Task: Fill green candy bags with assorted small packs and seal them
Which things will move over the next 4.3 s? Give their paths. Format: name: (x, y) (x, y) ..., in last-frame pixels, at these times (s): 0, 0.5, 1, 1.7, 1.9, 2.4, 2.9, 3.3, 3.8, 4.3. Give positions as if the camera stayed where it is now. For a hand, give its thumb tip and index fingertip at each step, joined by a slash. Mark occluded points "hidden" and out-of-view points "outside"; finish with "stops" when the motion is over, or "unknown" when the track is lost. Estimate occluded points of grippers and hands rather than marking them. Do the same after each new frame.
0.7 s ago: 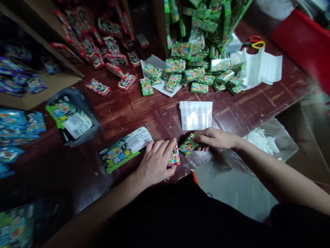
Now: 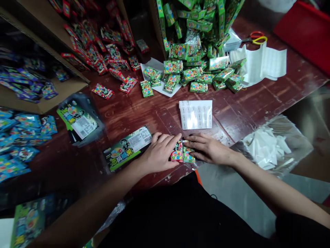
green candy bag: (127, 149) (133, 155) (136, 159) (140, 158) (140, 159) (146, 146) (155, 162) (153, 161) (149, 165) (152, 166)
red candy pack: (177, 152) (175, 150) (162, 146) hidden hidden hidden hidden hidden hidden hidden
green candy pack: (189, 152) (183, 150) (169, 146) (165, 149) (164, 148) hidden hidden hidden hidden hidden
left hand: (180, 162)/(182, 135) (143, 162)/(140, 137) (149, 166)/(145, 142) (153, 168)/(152, 144) (152, 165)/(151, 143) (162, 150)/(139, 125) (150, 148)/(147, 135) (145, 144)/(145, 138) (142, 142)/(144, 143) (146, 147)/(148, 143)
right hand: (194, 155)/(184, 144) (182, 163)/(174, 139) (169, 158)/(161, 138) (174, 160)/(162, 142) (174, 156)/(161, 141) (163, 140)/(161, 120) (161, 140)/(157, 135) (162, 141)/(161, 134) (154, 146)/(154, 143) (159, 146)/(158, 144)

